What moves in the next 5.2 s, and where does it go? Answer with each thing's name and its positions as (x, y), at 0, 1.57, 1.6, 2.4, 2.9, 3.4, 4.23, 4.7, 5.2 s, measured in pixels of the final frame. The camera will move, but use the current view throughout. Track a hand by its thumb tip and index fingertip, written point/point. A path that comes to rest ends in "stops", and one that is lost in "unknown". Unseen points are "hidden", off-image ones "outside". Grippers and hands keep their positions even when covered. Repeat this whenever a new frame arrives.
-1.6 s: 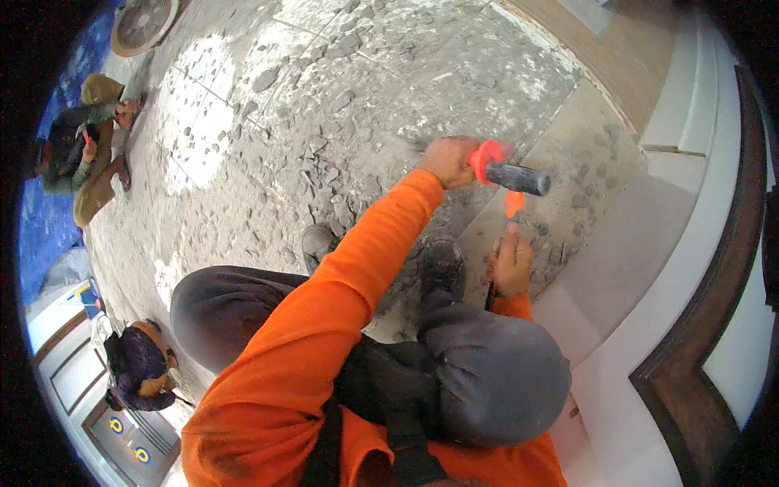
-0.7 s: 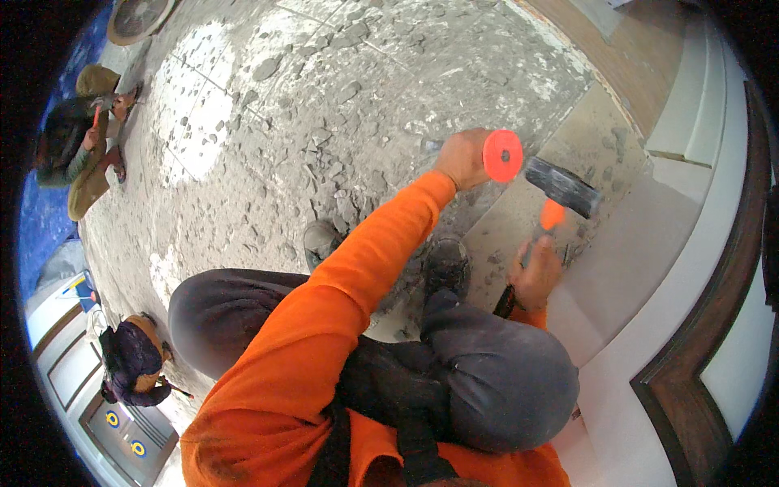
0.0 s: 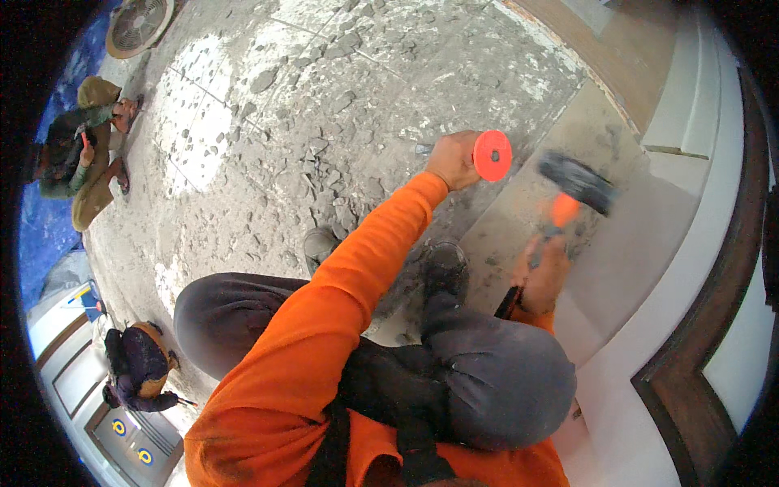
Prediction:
chisel with orange hand guard: (472, 155) (469, 149) (481, 151) (461, 144) (468, 139) (464, 129) (460, 125) (456, 128) (449, 119)
sledge hammer with orange and black handle: (560, 217) (633, 260) (628, 264) (557, 200) (595, 195) (613, 165) (578, 156) (583, 158) (599, 127)
left hand: (493, 165)/(490, 146) (485, 158)/(482, 140) (490, 159)/(487, 141) (482, 153)/(479, 137) (483, 146)/(480, 129) (483, 132)/(478, 118) (480, 131)/(475, 115) (472, 130)/(466, 116) (470, 118)/(461, 105)
right hand: (554, 237)/(533, 248) (613, 269)/(578, 255) (593, 264)/(561, 255) (544, 229)/(526, 242) (582, 218)/(546, 231) (588, 190)/(559, 201) (582, 182)/(552, 211) (582, 185)/(549, 217) (588, 156)/(553, 183)

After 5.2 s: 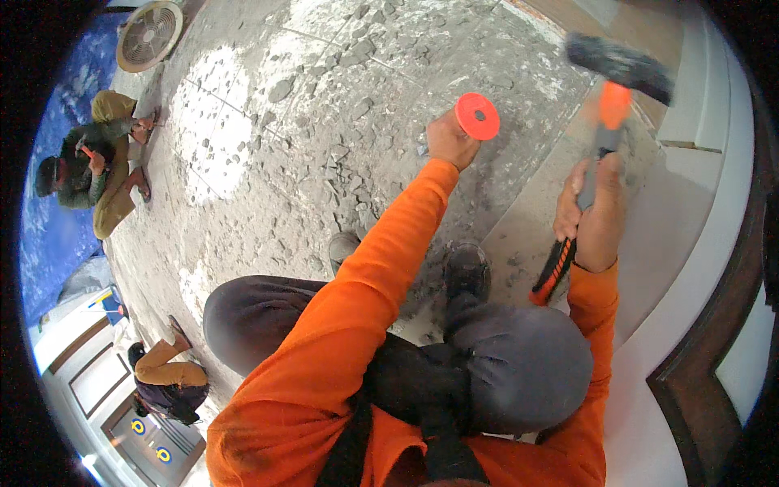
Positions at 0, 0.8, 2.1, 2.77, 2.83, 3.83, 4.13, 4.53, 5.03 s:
chisel with orange hand guard: (464, 124) (461, 129) (449, 142) (483, 134) (484, 132) (482, 142) (480, 146) (478, 148) (476, 152)
sledge hammer with orange and black handle: (609, 128) (537, 136) (508, 175) (579, 169) (583, 166) (567, 169) (639, 190) (610, 197) (529, 192)
left hand: (484, 123)/(475, 110) (486, 126)/(477, 114) (474, 137)/(469, 121) (500, 143)/(495, 130) (503, 136)/(495, 124) (493, 144)/(489, 136) (501, 151)/(496, 136) (498, 161)/(492, 142) (498, 161)/(494, 144)
right hand: (600, 158)/(568, 185) (559, 162)/(543, 206) (529, 188)/(515, 218) (589, 194)/(562, 219) (600, 191)/(570, 213) (574, 188)/(547, 211) (641, 215)/(598, 225) (615, 226)/(572, 237) (542, 215)/(519, 238)

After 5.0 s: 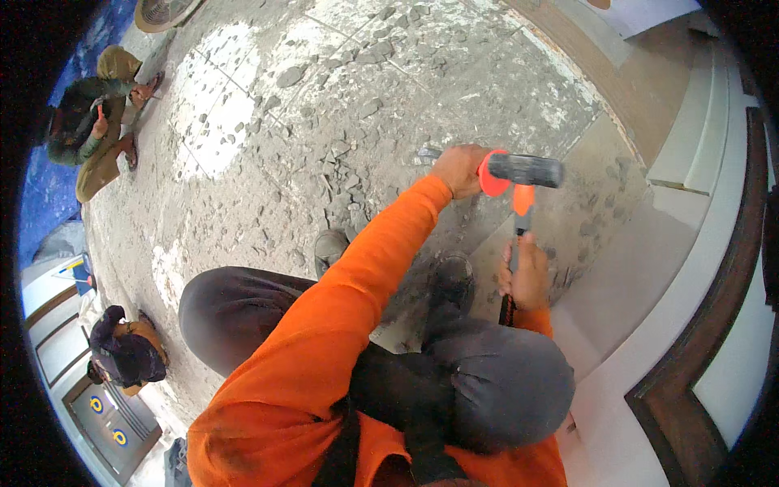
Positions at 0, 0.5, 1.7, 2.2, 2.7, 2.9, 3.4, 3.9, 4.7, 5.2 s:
chisel with orange hand guard: (472, 167) (456, 167) (501, 213) (478, 189) (508, 209) (499, 200) (489, 191) (487, 184) (490, 185) (486, 178)
sledge hammer with orange and black handle: (522, 211) (527, 221) (530, 258) (528, 256) (544, 254) (566, 253) (535, 249) (554, 270) (565, 277) (563, 276)
left hand: (493, 178)/(491, 161) (471, 181)/(471, 163) (515, 225)/(515, 215) (491, 204)/(490, 193) (515, 224)/(521, 208) (509, 216)/(512, 200) (506, 209)/(509, 191) (504, 201)/(504, 182) (500, 202)/(502, 181) (494, 190)/(491, 176)
right hand: (533, 234)/(508, 253) (532, 241)/(507, 257) (518, 268)/(513, 287) (507, 267)/(506, 285) (535, 267)/(520, 274) (552, 271)/(539, 276) (523, 271)/(514, 272) (521, 278)/(519, 273) (532, 276)/(524, 276) (530, 266)/(520, 272)

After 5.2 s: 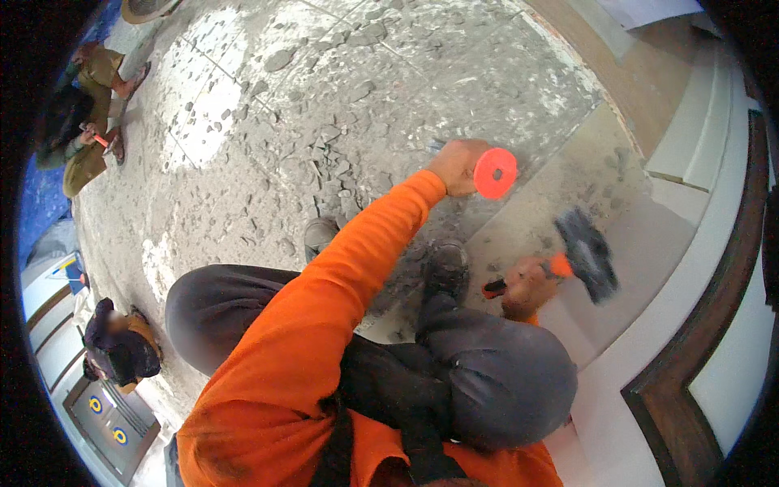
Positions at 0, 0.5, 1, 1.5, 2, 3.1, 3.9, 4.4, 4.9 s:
chisel with orange hand guard: (477, 166) (490, 201) (486, 175) (478, 165) (476, 159) (480, 165) (481, 165) (477, 180) (469, 169)
sledge hammer with orange and black handle: (557, 267) (559, 242) (560, 253) (545, 250) (521, 220) (526, 229) (559, 246) (555, 241) (534, 247)
left hand: (485, 178)/(481, 163) (502, 213)/(504, 198) (500, 192)/(501, 174) (505, 182)/(502, 163) (498, 177)/(499, 154) (499, 183)/(500, 163) (495, 181)/(495, 161) (489, 198)/(494, 178) (481, 188)/(486, 165)
right hand: (523, 256)/(512, 262) (537, 259)/(528, 270) (544, 269)/(530, 273) (523, 252)/(518, 252) (517, 243)/(511, 251) (514, 257)/(509, 261) (529, 254)/(520, 254) (536, 260)/(522, 267) (512, 259)/(507, 257)

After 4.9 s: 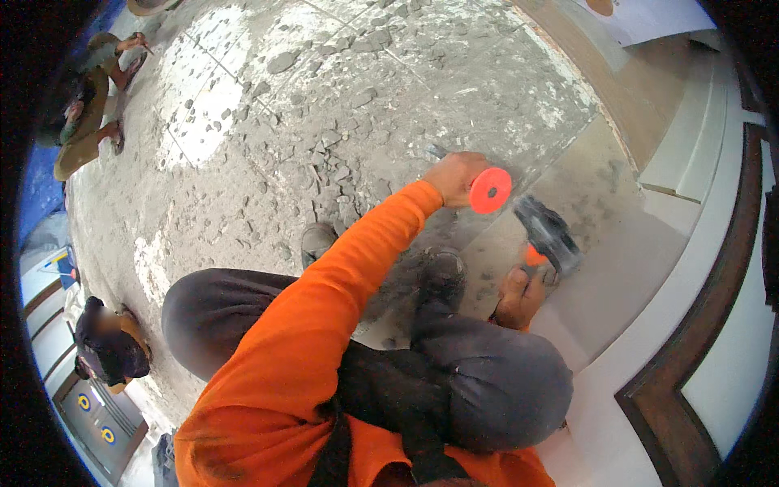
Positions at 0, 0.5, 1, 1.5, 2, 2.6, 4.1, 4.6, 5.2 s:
chisel with orange hand guard: (472, 179) (481, 184) (477, 174) (470, 166) (476, 214) (414, 101) (501, 193) (500, 181) (488, 178)
sledge hammer with orange and black handle: (533, 257) (537, 257) (532, 250) (518, 229) (547, 247) (524, 250) (523, 252) (523, 251) (548, 251)
left hand: (483, 198)/(489, 176) (496, 204)/(498, 184) (495, 190)/(494, 172) (490, 183)/(489, 163) (483, 232)/(489, 223) (431, 98)/(427, 95) (506, 211)/(516, 195) (509, 199)/(511, 179) (498, 188)/(500, 181)
right hand: (511, 268)/(506, 266) (523, 273)/(510, 280) (519, 265)/(512, 268) (516, 256)/(508, 260) (528, 264)/(523, 274) (515, 262)/(513, 275) (502, 266)/(499, 267) (507, 262)/(500, 274) (537, 269)/(524, 267)

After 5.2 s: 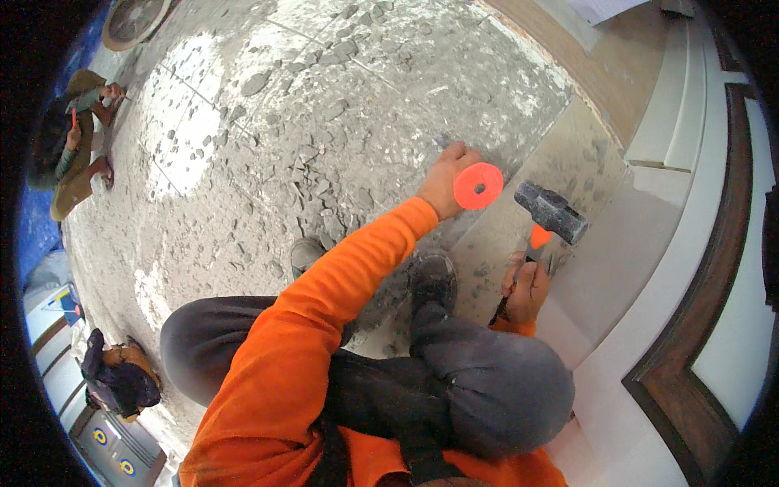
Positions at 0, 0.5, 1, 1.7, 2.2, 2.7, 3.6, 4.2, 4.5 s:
sledge hammer with orange and black handle: (538, 241) (537, 254) (507, 227) (512, 234) (526, 227) (544, 252) (517, 221) (523, 258) (526, 257)
left hand: (481, 183)/(481, 175) (492, 180)/(490, 165) (489, 184)/(491, 172) (487, 180)/(486, 164) (488, 175)/(487, 159) (476, 182)/(473, 158) (484, 178)/(482, 159) (477, 183)/(479, 166) (475, 183)/(477, 168)
right hand: (529, 261)/(515, 260) (518, 261)/(510, 262) (502, 247)/(501, 250) (505, 244)/(505, 248) (510, 246)/(509, 247) (521, 256)/(516, 258) (506, 242)/(505, 246) (495, 253)/(498, 253) (495, 251)/(493, 250)

